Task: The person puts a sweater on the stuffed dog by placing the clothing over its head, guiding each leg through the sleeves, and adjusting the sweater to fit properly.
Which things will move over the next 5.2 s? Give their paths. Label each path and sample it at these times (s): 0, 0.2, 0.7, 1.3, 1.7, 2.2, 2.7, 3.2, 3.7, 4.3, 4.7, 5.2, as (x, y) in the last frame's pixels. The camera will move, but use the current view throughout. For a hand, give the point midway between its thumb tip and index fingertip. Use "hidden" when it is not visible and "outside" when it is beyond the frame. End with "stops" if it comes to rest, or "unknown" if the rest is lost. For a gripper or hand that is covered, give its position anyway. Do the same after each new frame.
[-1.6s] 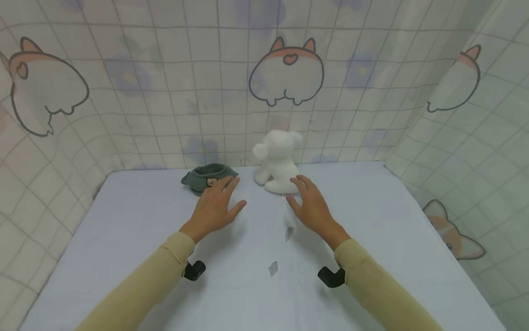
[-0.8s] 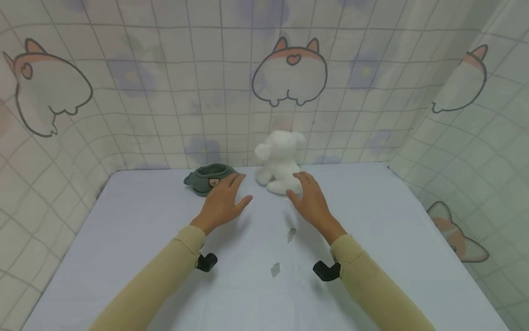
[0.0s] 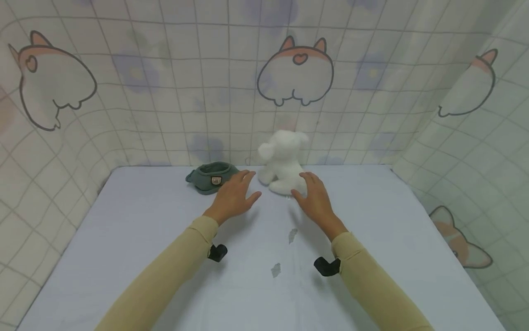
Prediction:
white stuffed dog: (283, 163) (283, 163) (283, 163) (283, 163) (284, 162) (283, 162) (282, 164) (284, 172) (280, 181) (280, 174) (277, 170) (271, 162)
left hand: (257, 182) (257, 181) (261, 180) (260, 176) (261, 175) (259, 176) (258, 173) (255, 171) (254, 174) (263, 172) (263, 172) (258, 169)
right hand: (294, 182) (295, 181) (294, 179) (293, 177) (290, 174) (288, 172) (290, 171) (292, 179) (286, 185) (282, 183) (282, 179) (286, 167)

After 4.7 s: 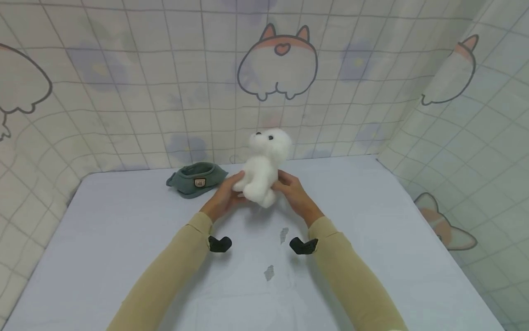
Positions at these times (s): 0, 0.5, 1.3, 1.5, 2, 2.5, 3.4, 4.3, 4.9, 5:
white stuffed dog: (264, 168) (257, 161) (258, 160) (257, 163) (254, 172) (257, 178) (257, 182) stops
left hand: (249, 171) (244, 168) (245, 169) (244, 171) (244, 176) (249, 181) (247, 185) (240, 188) (234, 195) (232, 195)
right hand: (269, 177) (273, 165) (265, 168) (262, 171) (262, 178) (264, 186) (265, 189) (272, 190) (272, 204) (269, 206)

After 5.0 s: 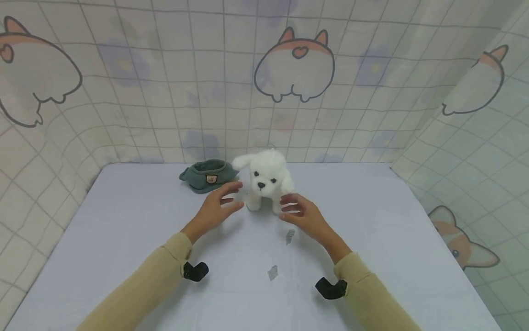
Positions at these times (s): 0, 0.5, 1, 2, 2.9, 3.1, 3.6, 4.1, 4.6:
small green sweater: (208, 176) (208, 176) (208, 176) (208, 176) (212, 174) (213, 175) (210, 179) (207, 189) (207, 196)
left hand: (243, 192) (227, 188) (214, 185) (197, 174) (203, 171) (204, 174) (200, 178) (200, 188) (204, 196)
right hand: (279, 205) (256, 212) (237, 206) (228, 185) (226, 175) (225, 176) (229, 175) (225, 177) (223, 181)

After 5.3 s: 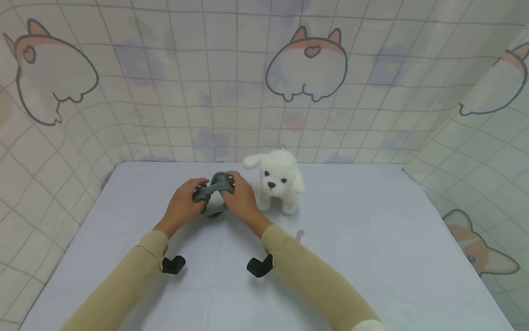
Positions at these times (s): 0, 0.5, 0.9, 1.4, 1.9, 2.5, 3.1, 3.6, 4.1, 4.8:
white stuffed dog: (279, 181) (279, 181) (279, 181) (279, 181) (279, 181) (279, 181) (279, 170) (277, 169) (275, 188) (273, 185)
small green sweater: (214, 192) (221, 193) (234, 190) (255, 189) (272, 195) (277, 194) (274, 188) (275, 188) (277, 183) (277, 182)
left hand: (210, 189) (210, 191) (219, 188) (236, 183) (251, 188) (253, 183) (257, 168) (260, 171) stops
right hand: (224, 179) (236, 182) (250, 182) (275, 182) (293, 191) (299, 191) (291, 176) (291, 175) (292, 172) (292, 170)

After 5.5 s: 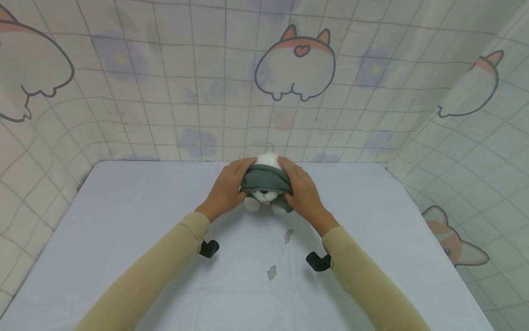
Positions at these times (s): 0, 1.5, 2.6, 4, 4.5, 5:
small green sweater: (266, 182) (268, 175) (287, 197) (258, 203) (260, 203) (258, 191)
left hand: (250, 173) (256, 181) (255, 178) (251, 199) (254, 198) (251, 193)
right hand: (281, 174) (281, 177) (279, 177) (260, 166) (262, 167) (278, 164)

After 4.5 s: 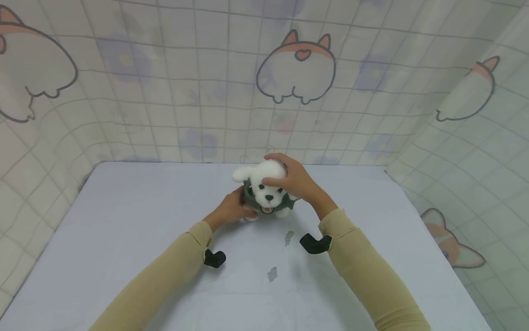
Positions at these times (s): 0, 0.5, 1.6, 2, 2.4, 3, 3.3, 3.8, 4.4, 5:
white stuffed dog: (267, 188) (273, 186) (269, 201) (268, 200) (266, 199) (264, 201) (262, 202) (263, 203) (261, 205) (262, 208)
small green sweater: (261, 204) (259, 192) (262, 198) (262, 198) (261, 198) (261, 199) (259, 200) (259, 202) (255, 203) (253, 202)
left hand: (254, 200) (252, 194) (253, 181) (254, 180) (251, 179) (247, 179) (244, 180) (241, 181) (242, 182) (252, 180)
right hand: (263, 168) (279, 165) (291, 197) (293, 195) (286, 176) (272, 173) (272, 175) (267, 181) (261, 184) (261, 182)

